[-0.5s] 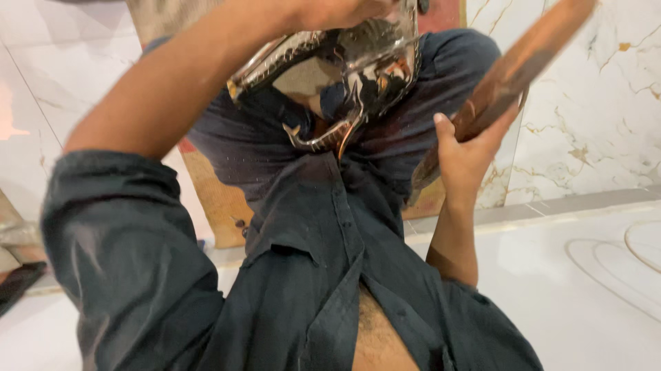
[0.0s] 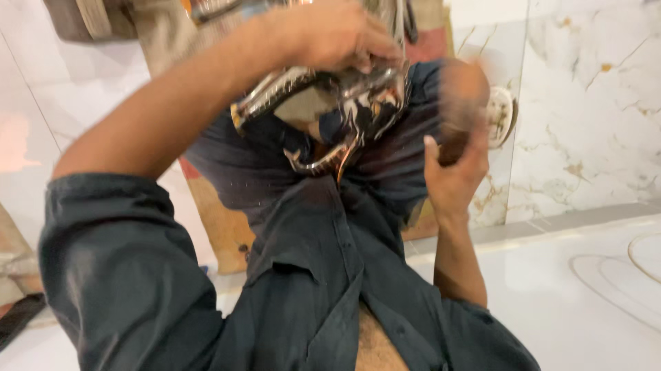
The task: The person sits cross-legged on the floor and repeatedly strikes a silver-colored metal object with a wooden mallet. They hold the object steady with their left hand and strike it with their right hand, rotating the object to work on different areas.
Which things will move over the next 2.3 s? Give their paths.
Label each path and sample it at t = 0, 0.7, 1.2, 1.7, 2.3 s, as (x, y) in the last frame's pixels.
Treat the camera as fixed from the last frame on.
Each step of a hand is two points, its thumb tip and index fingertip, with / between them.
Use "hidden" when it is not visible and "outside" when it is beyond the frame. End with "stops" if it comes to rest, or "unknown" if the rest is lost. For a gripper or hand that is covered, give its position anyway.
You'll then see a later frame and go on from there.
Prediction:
silver metal elephant figurine: (346, 57) (334, 43) (330, 33) (340, 36) (350, 40)
long wooden mallet: (458, 118) (490, 102) (520, 94) (493, 94) (493, 14)
small metal chisel: hidden (170, 63) hidden hidden outside
left hand: (369, 76)/(399, 60) (198, 58)/(177, 45) outside outside outside
right hand: (431, 137)/(480, 106) (444, 121)/(507, 89) (484, 111)/(513, 81) (450, 120)/(480, 93) (508, 72)/outside

